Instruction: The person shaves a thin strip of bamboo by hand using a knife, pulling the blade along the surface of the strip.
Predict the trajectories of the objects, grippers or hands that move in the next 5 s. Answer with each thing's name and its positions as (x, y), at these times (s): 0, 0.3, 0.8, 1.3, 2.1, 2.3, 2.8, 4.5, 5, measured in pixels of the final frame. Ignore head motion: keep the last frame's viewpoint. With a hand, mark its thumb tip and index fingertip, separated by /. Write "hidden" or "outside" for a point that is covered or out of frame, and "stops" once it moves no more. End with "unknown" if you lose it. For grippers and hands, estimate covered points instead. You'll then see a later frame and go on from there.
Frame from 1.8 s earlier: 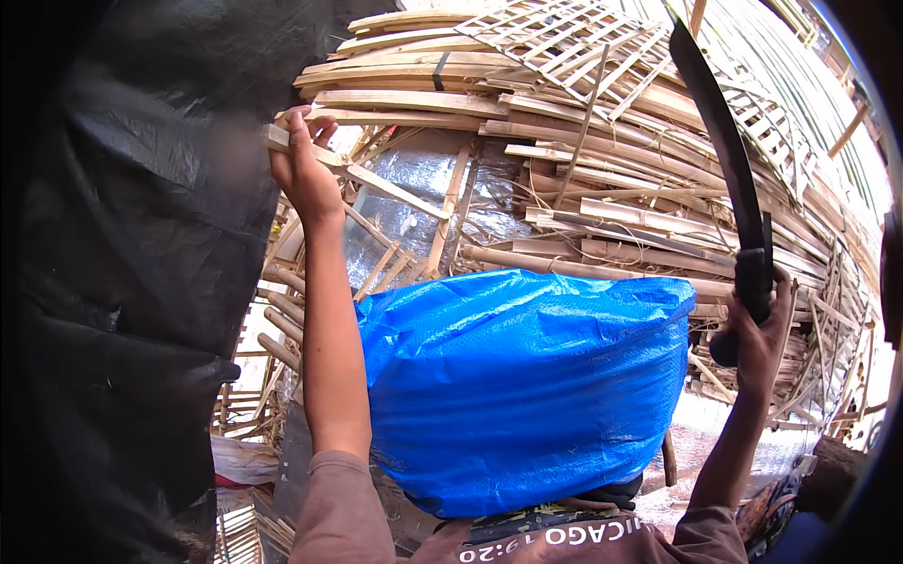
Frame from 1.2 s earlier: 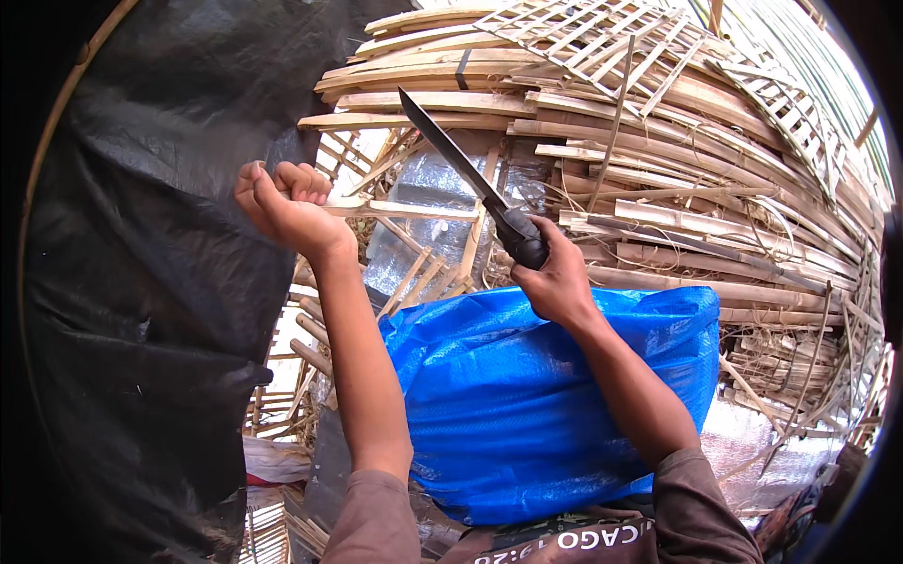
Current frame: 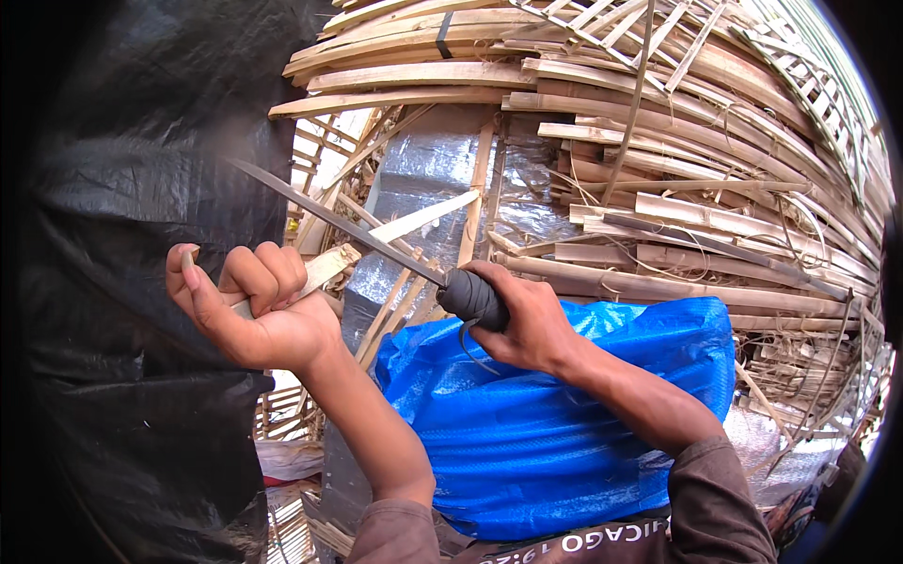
thin bamboo strip: (353, 251) (349, 254) (342, 258) (347, 256) (350, 251) (346, 246) (332, 284) (334, 274) (334, 252)
large black-handled knife: (402, 259) (398, 257) (435, 237) (456, 226) (471, 224) (465, 224) (445, 261) (477, 254) (477, 240)
left hand: (182, 271)/(187, 227) (183, 278)/(183, 233) (184, 270)/(192, 238) (192, 267)/(196, 234) (193, 266)/(214, 246) (187, 259)/(224, 259) (146, 298)/(183, 308) (162, 280)/(211, 308) (165, 250)/(219, 293)
right hand: (474, 325)/(470, 262) (476, 312)/(468, 266) (500, 290)/(497, 259) (517, 277)/(514, 248) (522, 277)/(523, 250) (520, 275)/(517, 248) (508, 309)/(503, 274) (530, 297)/(530, 269) (526, 285)/(524, 258)

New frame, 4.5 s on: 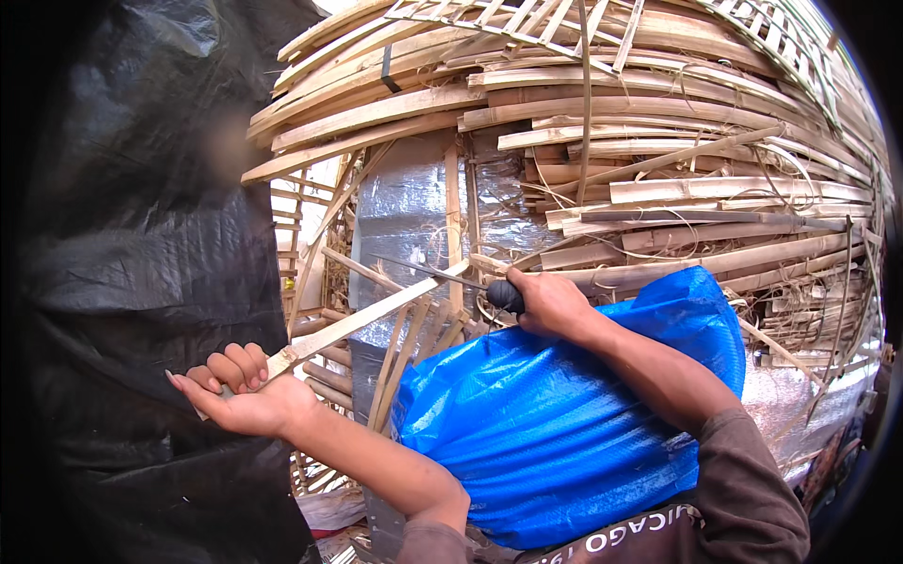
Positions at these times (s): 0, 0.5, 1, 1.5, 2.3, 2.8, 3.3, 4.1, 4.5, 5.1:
thin bamboo strip: (325, 338) (318, 321) (311, 323) (307, 335) (315, 338) (315, 271) (312, 254) (289, 218) (302, 210) (319, 196)
large black-handled knife: (466, 282) (462, 269) (460, 280) (492, 269) (505, 257) (489, 241) (486, 236) (452, 238) (486, 236) (487, 254)
left hand: (169, 374)/(219, 392) (164, 350)/(222, 379) (163, 346)/(219, 381) (179, 357)/(230, 385) (175, 374)/(231, 400) (183, 283)/(219, 303) (175, 246)/(221, 281) (175, 185)/(202, 206) (179, 175)/(201, 197) (198, 144)/(222, 163)
right hand: (527, 312)/(520, 285) (520, 302)/(512, 275) (529, 310)/(519, 283) (554, 292)/(545, 273) (563, 288)/(559, 256) (541, 283)/(538, 257) (533, 282)/(533, 256) (514, 290)/(514, 261) (521, 287)/(526, 268) (531, 298)/(533, 273)

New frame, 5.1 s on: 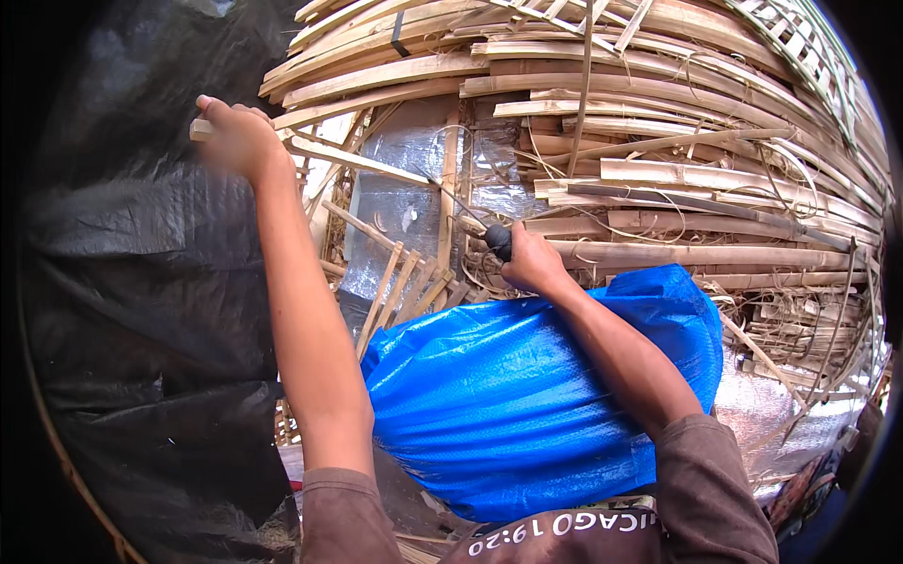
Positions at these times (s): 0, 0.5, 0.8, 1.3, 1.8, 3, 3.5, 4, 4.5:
thin bamboo strip: (310, 148) (289, 157) (308, 153) (306, 156) (308, 169) (310, 165) (284, 156) (298, 173) (298, 184)
large black-handled knife: (474, 216) (472, 205) (481, 213) (452, 199) (483, 206) (486, 212) (486, 191) (487, 193) (484, 208)
left hand: (204, 100)/(224, 117) (157, 127)/(181, 153) (180, 114)/(201, 135) (182, 123)/(206, 137) (182, 146)/(212, 143) (195, 130)/(219, 142) (142, 126)/(171, 158) (165, 151)/(199, 163) (172, 178)/(197, 189)
right hand: (513, 263)/(518, 239) (511, 257)/(518, 231) (518, 260)/(523, 236) (506, 261)/(510, 226) (519, 255)/(524, 231) (523, 256)/(532, 231) (517, 240)/(531, 215) (524, 242)/(532, 213) (525, 252)/(531, 226)

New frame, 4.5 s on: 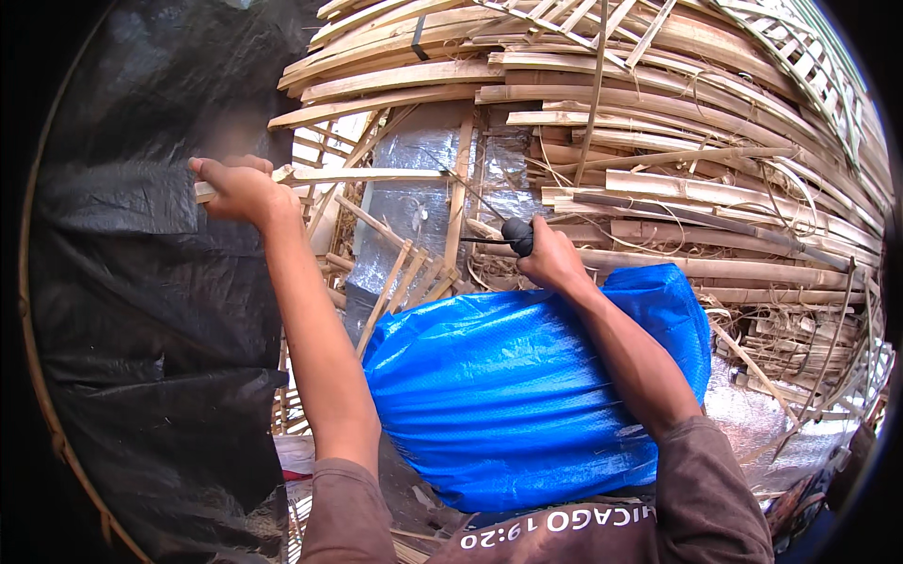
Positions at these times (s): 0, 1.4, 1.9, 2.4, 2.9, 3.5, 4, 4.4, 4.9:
thin bamboo strip: (319, 175) (333, 163) (326, 170) stops
large black-handled knife: (494, 211) (475, 206) (482, 213) (487, 220) (497, 216) (490, 211) (494, 214) (494, 205) (477, 217)
left hand: (198, 159)/(221, 171) (208, 121)/(237, 158) (201, 140)/(230, 172) (203, 140)/(226, 153) (201, 161)/(224, 166) (209, 145)/(231, 154) (205, 139)/(231, 146) (175, 188)/(233, 144) (199, 154)/(224, 157)
right hand: (530, 256)/(537, 232) (516, 258)/(518, 237) (517, 259)/(519, 235) (519, 270)/(524, 244) (528, 262)/(532, 239) (521, 258)/(526, 237) (523, 258)/(532, 235) (525, 252)/(530, 232) (512, 267)/(518, 240)

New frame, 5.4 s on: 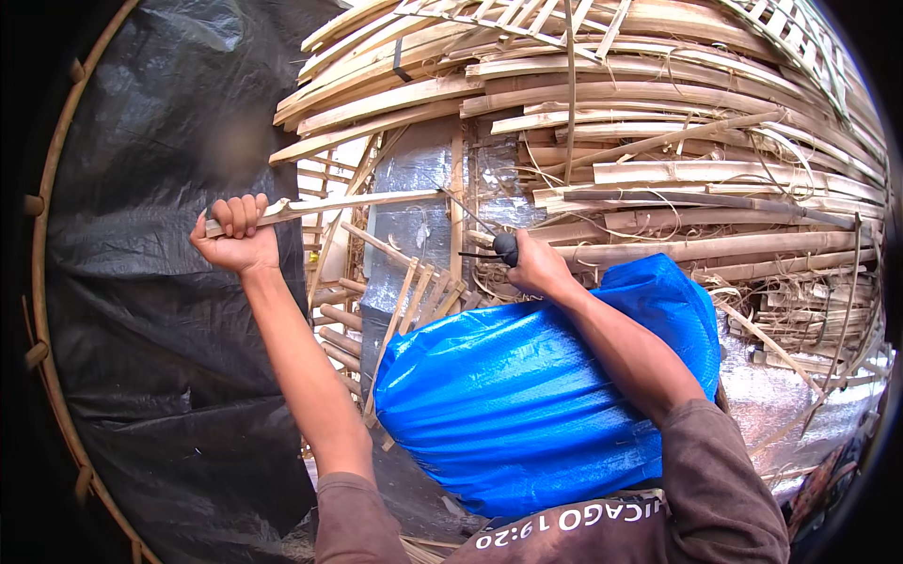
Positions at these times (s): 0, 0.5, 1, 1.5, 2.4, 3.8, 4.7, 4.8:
large black-handled knife: (484, 226) (444, 234) (440, 233) (381, 245) (478, 224) (481, 218) (447, 223) (445, 219)
right hand: (517, 267)/(522, 243) (497, 278)/(497, 252) (492, 275)/(490, 246) (448, 292)/(445, 261) (518, 260)/(519, 242) (516, 260)/(521, 237) (499, 264)/(498, 236) (496, 264)/(495, 238)

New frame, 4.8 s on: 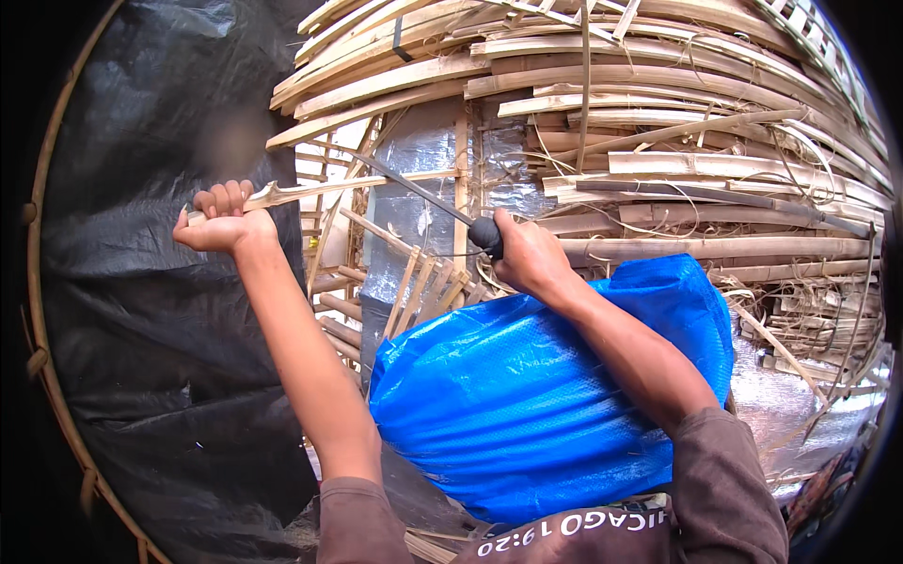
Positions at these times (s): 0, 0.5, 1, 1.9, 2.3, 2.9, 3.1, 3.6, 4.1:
large black-handled knife: (449, 209) (460, 203) (476, 207) (448, 201) (489, 200) (501, 209) (492, 202) (495, 189) (491, 199)
left hand: (185, 207)/(210, 218) (185, 201)/(212, 211) (184, 188)/(210, 200) (186, 196)/(209, 207) (188, 186)/(207, 199) (188, 198)/(208, 211) (187, 194)/(209, 205) (175, 190)/(202, 205) (177, 176)/(205, 192)
right hand: (503, 258)/(503, 229) (501, 249)/(502, 223) (506, 246)/(510, 227) (498, 248)/(496, 221) (530, 243)/(533, 220) (533, 249)/(537, 223) (525, 242)/(534, 223) (522, 235)/(536, 215) (525, 244)/(531, 221)

